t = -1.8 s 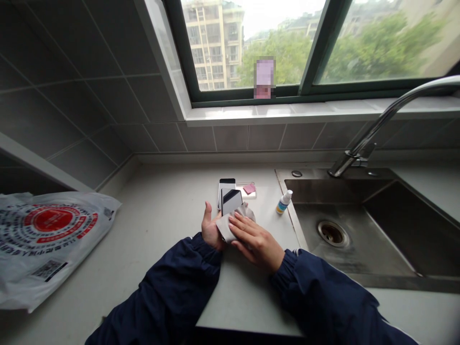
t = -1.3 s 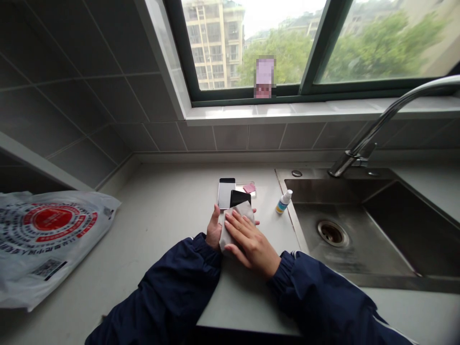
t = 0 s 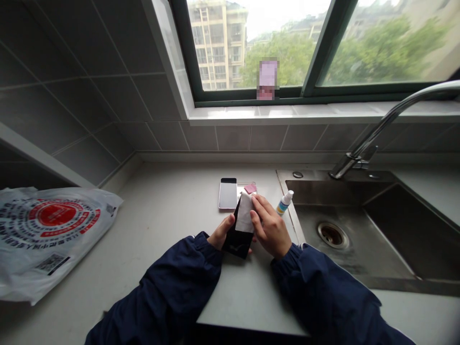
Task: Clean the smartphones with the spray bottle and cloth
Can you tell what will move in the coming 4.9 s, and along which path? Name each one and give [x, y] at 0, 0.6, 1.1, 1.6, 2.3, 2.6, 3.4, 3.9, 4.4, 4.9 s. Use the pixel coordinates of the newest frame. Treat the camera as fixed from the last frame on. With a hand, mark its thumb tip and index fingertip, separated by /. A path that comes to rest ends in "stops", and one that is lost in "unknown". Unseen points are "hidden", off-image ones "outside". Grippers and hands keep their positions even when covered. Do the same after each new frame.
white-backed smartphone: [241, 229] [240, 228] [240, 228] [238, 227] [232, 216] [231, 218] [227, 215] [231, 217] [236, 223] [235, 223]
light grey cleaning cloth: [246, 213] [252, 216] [253, 216] [254, 216] [246, 215] [243, 215] [245, 223] [254, 212] [243, 210] [243, 214]
left hand: [233, 215]/[252, 214] [231, 215]/[254, 221] [231, 213]/[254, 223] [224, 204]/[248, 203] [226, 207]/[239, 205] [222, 207]/[240, 212] [230, 214]/[228, 197] [216, 203]/[233, 196] [221, 206]/[236, 199] [223, 206]/[237, 200]
right hand: [253, 213]/[249, 196] [261, 208]/[258, 199] [261, 206]/[261, 201] [262, 206]/[261, 201] [254, 212]/[251, 205] [248, 218]/[245, 206] [250, 215]/[248, 214] [262, 207]/[259, 201] [248, 229]/[239, 211] [243, 230]/[236, 212]

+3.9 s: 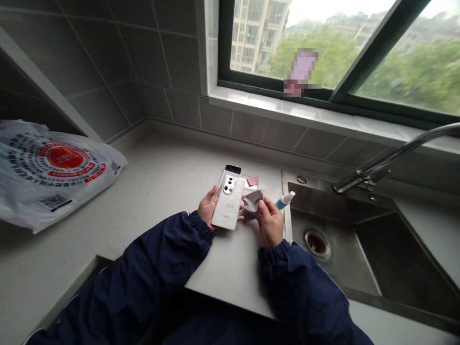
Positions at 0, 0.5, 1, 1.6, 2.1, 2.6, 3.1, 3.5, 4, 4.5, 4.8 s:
white-backed smartphone: [229, 202] [232, 209] [231, 208] [232, 216] [238, 205] [231, 197] [236, 201] [234, 223] [234, 217] [235, 205] [235, 206]
light grey cleaning cloth: [252, 203] [243, 198] [241, 202] [247, 193] [237, 208] [230, 213] [234, 205] [251, 198] [252, 194] [241, 199] [238, 202]
left hand: [218, 185]/[235, 183] [222, 189]/[237, 187] [224, 190]/[237, 188] [230, 193]/[243, 190] [224, 189]/[244, 192] [209, 182]/[231, 181] [215, 184]/[238, 186] [232, 196]/[250, 197] [225, 189]/[244, 190] [220, 184]/[240, 187] [221, 184]/[240, 187]
right hand: [261, 200]/[258, 194] [243, 217]/[239, 198] [237, 217]/[235, 198] [237, 215]/[241, 193] [222, 235]/[220, 212] [219, 245]/[212, 227] [220, 237]/[221, 209] [237, 219]/[243, 195] [244, 213]/[252, 191] [231, 227]/[229, 206] [227, 232]/[225, 210]

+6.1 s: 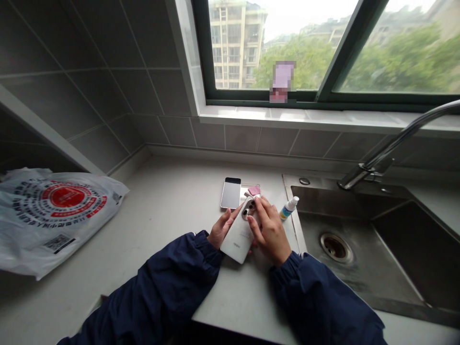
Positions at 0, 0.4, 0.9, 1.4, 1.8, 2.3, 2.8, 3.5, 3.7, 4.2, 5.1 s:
white-backed smartphone: [240, 232] [240, 237] [239, 226] [235, 218] [229, 213] [229, 210] [234, 210] [239, 215] [239, 214] [235, 213] [228, 212]
light grey cleaning cloth: [257, 204] [248, 201] [256, 199] [254, 206] [241, 209] [233, 223] [233, 227] [237, 229] [239, 229] [236, 230] [242, 216]
left hand: [232, 208]/[249, 202] [235, 212]/[253, 204] [226, 206]/[245, 199] [223, 202]/[237, 194] [217, 198]/[230, 191] [212, 195]/[232, 192] [212, 197]/[234, 195] [218, 200]/[239, 196] [217, 199]/[240, 196] [214, 198]/[238, 195] [208, 195]/[231, 190]
right hand: [250, 217]/[254, 197] [248, 222]/[248, 199] [256, 217]/[256, 198] [248, 227]/[251, 203] [239, 240]/[239, 213] [243, 244]/[226, 238] [232, 254]/[219, 242] [232, 246]/[229, 238] [231, 249]/[229, 241] [230, 249]/[237, 251] [242, 235]/[239, 229]

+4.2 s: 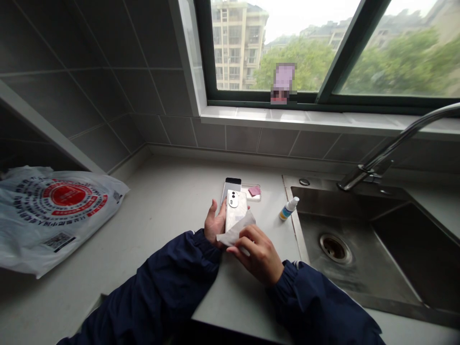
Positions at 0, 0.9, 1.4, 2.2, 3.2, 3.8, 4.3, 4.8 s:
white-backed smartphone: [236, 213] [229, 212] [238, 216] [243, 223] [232, 213] [238, 221] stops
light grey cleaning cloth: [236, 230] [243, 216] [238, 221] [241, 219] [234, 223] [243, 208] [239, 212] [241, 220]
right hand: [231, 248]/[237, 250] [242, 235]/[239, 229] [235, 243]/[233, 236] [241, 235]/[235, 224] [236, 244]/[229, 231] [248, 229]/[246, 208] [249, 230]/[240, 216] [246, 229]/[236, 235]

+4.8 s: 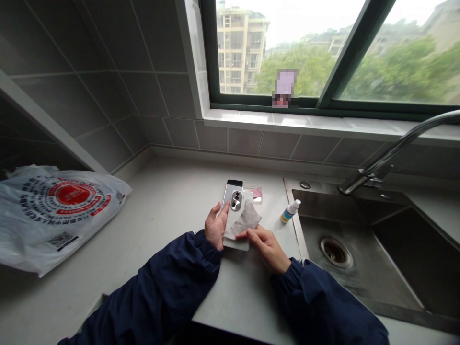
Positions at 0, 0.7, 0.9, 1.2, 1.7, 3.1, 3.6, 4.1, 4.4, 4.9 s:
white-backed smartphone: [239, 219] [240, 223] [240, 223] [240, 223] [242, 228] [236, 219] [237, 223] [237, 221] stops
light grey cleaning cloth: [243, 221] [248, 222] [248, 222] [248, 222] [253, 205] [241, 225] [248, 213] [265, 217] [264, 228] [256, 231]
left hand: [223, 202]/[240, 196] [227, 206]/[242, 199] [227, 207]/[242, 199] [227, 206]/[242, 199] [233, 209]/[245, 203] [222, 203]/[239, 199] [226, 204]/[238, 201] [224, 202]/[238, 198] [222, 202]/[238, 197] [221, 200]/[238, 196]
right hand: [248, 230]/[237, 237] [247, 229]/[240, 239] [247, 228]/[240, 239] [249, 226]/[242, 238] [262, 215]/[253, 206] [242, 243]/[233, 239] [252, 226]/[245, 218] [260, 218]/[269, 230] [262, 222]/[265, 220] [263, 217]/[257, 238]

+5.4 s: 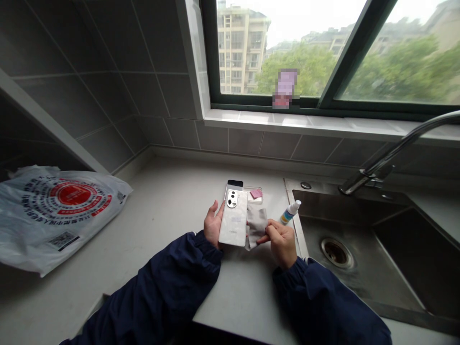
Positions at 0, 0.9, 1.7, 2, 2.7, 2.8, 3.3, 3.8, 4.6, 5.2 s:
white-backed smartphone: [234, 218] [238, 213] [249, 211] [249, 208] [256, 204] [256, 205] [255, 205] [252, 199] [254, 200] [261, 196]
light grey cleaning cloth: [256, 226] [256, 242] [259, 253] [262, 249] [263, 237] [263, 238] [263, 237] [258, 229] [255, 232] [258, 235]
pink-edged smartphone: [234, 185] [234, 185] [234, 185] [234, 185] [234, 185] [234, 185] [235, 202] [232, 203] [239, 197] [266, 202]
left hand: [219, 200]/[233, 197] [231, 207]/[230, 192] [238, 210]/[232, 194] [227, 202]/[226, 190] [227, 202]/[220, 194] [227, 202]/[220, 194] [230, 207]/[221, 195] [230, 206]/[222, 195] [225, 205]/[219, 194] [237, 214]/[232, 198]
right hand: [266, 226]/[259, 235] [250, 229]/[246, 222] [259, 222]/[257, 232] [260, 215]/[252, 222] [266, 209]/[260, 207] [265, 210]/[261, 205] [264, 210]/[263, 202] [258, 205]/[262, 195] [259, 215]/[261, 205] [262, 208]/[257, 213]

